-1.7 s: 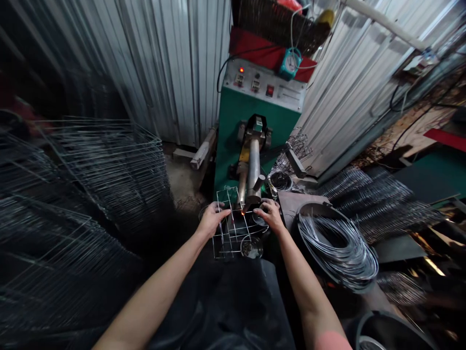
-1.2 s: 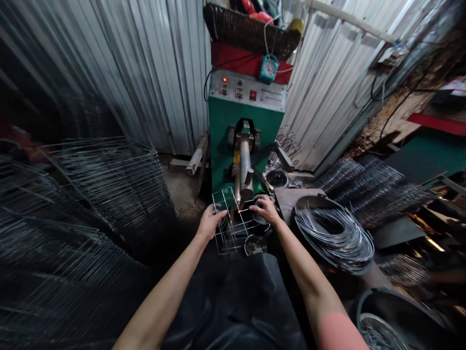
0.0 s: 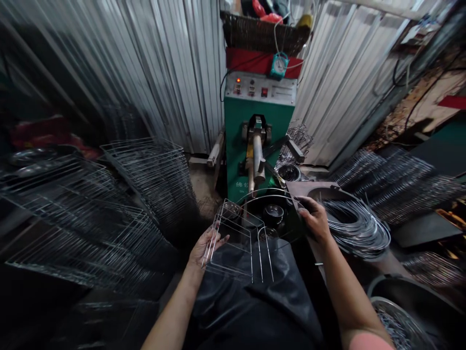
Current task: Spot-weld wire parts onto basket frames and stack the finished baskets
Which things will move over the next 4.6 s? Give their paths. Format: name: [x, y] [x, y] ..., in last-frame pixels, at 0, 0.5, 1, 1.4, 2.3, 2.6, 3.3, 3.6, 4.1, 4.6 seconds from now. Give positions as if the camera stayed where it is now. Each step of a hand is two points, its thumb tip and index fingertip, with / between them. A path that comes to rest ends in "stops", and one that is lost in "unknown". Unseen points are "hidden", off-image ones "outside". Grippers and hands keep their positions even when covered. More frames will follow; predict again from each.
wire basket frame with arched handle: [251, 238] [256, 245] [260, 259] [255, 271] [248, 273] [248, 272] [255, 262] [255, 262] [254, 261] [264, 251]
left hand: [215, 231]/[217, 226] [232, 221]/[229, 202] [251, 193]/[251, 188] [243, 206]/[243, 202] [241, 208]/[244, 206] [241, 208]/[246, 205] [245, 200]/[248, 202] [244, 200]/[246, 203] [245, 199]/[247, 202] [249, 199]/[248, 202]
right hand: [296, 209]/[294, 200] [270, 217]/[268, 213] [284, 195]/[278, 191] [273, 207]/[269, 206] [265, 212]/[257, 202] [266, 212]/[257, 204] [263, 202]/[258, 200] [264, 202]/[259, 200] [262, 202]/[261, 202] [262, 201]/[264, 205]

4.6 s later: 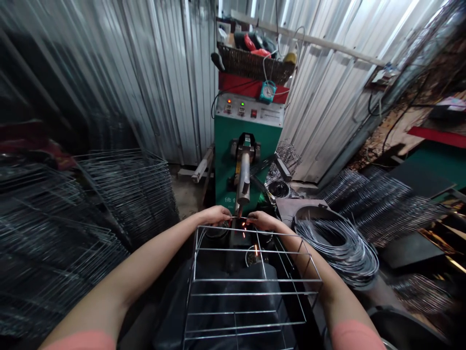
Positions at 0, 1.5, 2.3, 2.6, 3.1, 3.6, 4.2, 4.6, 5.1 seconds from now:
wire basket frame with arched handle: [246, 280] [234, 283] [247, 257] [248, 262] [242, 255] [243, 264] [235, 278] [219, 309] [220, 303]
right hand: [248, 220]/[249, 225] [289, 345]/[272, 322] [302, 319]/[285, 316] [302, 322]/[284, 316] [287, 318]/[275, 317] [294, 327]/[278, 324] [269, 338]/[259, 318] outside [259, 341]/[266, 326]

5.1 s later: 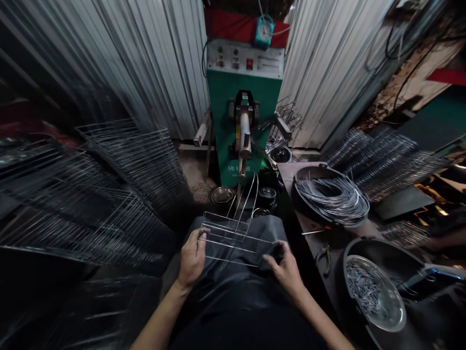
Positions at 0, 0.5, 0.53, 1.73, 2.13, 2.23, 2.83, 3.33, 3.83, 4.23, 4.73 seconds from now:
wire basket frame with arched handle: [234, 233] [238, 229] [238, 230] [235, 220] [231, 211] [232, 208] [237, 210] [231, 215] [228, 220] [227, 222] [230, 226]
small wire piece: hidden hidden hidden hidden hidden [339, 244] [281, 213] [257, 193] [250, 206] [251, 205] [254, 200]
left hand: [204, 235]/[209, 231] [205, 246]/[199, 239] [208, 249]/[203, 244] [232, 224]/[225, 222] [225, 207]/[219, 206] [227, 206]/[221, 205] [229, 215]/[223, 215] [223, 225]/[218, 226] [220, 247]/[213, 247] [220, 243]/[214, 244] [221, 240]/[217, 240]
right hand: [266, 255]/[272, 247] [267, 244]/[273, 241] [267, 244]/[273, 241] [355, 276]/[356, 277] [354, 259]/[353, 263] [336, 244]/[335, 245] [279, 214]/[280, 221] [257, 190]/[256, 199] [248, 206]/[248, 212] [250, 203]/[251, 210] [253, 199]/[253, 207]

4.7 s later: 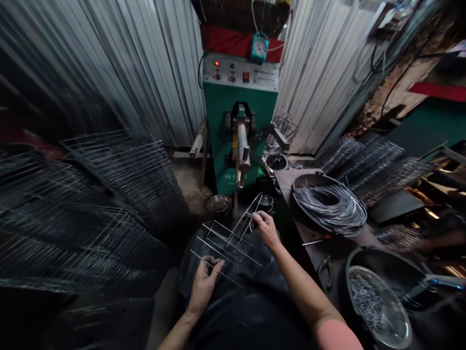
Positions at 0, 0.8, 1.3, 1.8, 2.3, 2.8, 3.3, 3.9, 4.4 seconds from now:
wire basket frame with arched handle: [229, 245] [231, 241] [229, 238] [226, 224] [223, 214] [223, 212] [221, 211] [219, 212] [223, 223]
small wire piece: [253, 215] [251, 220] [251, 215] [249, 199] [245, 191] hidden hidden hidden hidden
left hand: [220, 261]/[215, 260] [246, 230]/[241, 224] [247, 223]/[243, 220] [246, 204]/[243, 203] [242, 195]/[238, 195] [242, 193]/[237, 193] [238, 191]/[233, 191] [231, 238]/[224, 225] [236, 254]/[232, 254]
right hand: [252, 214]/[253, 223] [253, 219]/[253, 228] [252, 213]/[252, 221] [251, 197]/[250, 205] [247, 189]/[246, 197] [247, 212]/[243, 216] [245, 220]/[243, 228] [244, 219]/[244, 225] [246, 228]/[245, 233]

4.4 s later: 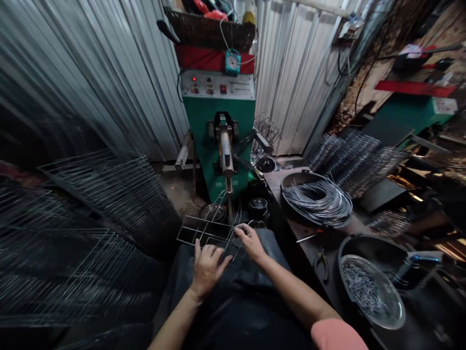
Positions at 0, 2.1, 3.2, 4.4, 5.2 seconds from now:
wire basket frame with arched handle: [212, 229] [228, 270] [221, 248] [221, 248] [219, 254]
small wire piece: hidden hidden hidden [273, 253] [237, 223]
left hand: [228, 259]/[225, 259] [181, 284]/[187, 277] [215, 261]/[207, 264] [213, 263]/[206, 267] [197, 274]/[194, 270]
right hand: [235, 231]/[235, 236] [262, 263]/[257, 261] [353, 286]/[352, 287] [271, 250]/[273, 255] [236, 220]/[239, 228]

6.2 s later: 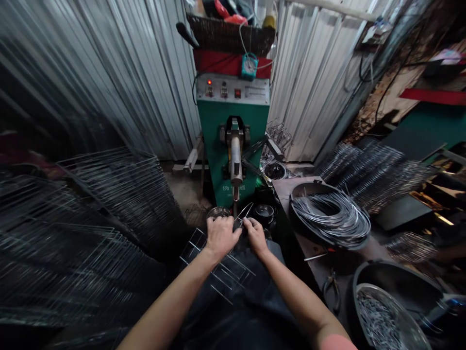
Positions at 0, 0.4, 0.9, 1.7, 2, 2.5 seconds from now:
wire basket frame with arched handle: [220, 258] [219, 242] [217, 230] [217, 226] stops
small wire piece: [243, 221] [242, 210] [240, 202] hidden hidden hidden
left hand: [240, 226]/[235, 227] [239, 215]/[235, 213] [237, 206]/[232, 207] [236, 205]/[231, 205] [233, 203]/[228, 204] [230, 205]/[224, 200]
right hand: [244, 217]/[244, 226] [243, 208]/[244, 216] [241, 200]/[241, 207] [243, 237]/[241, 248] [241, 231]/[240, 243] [239, 230]/[239, 242]

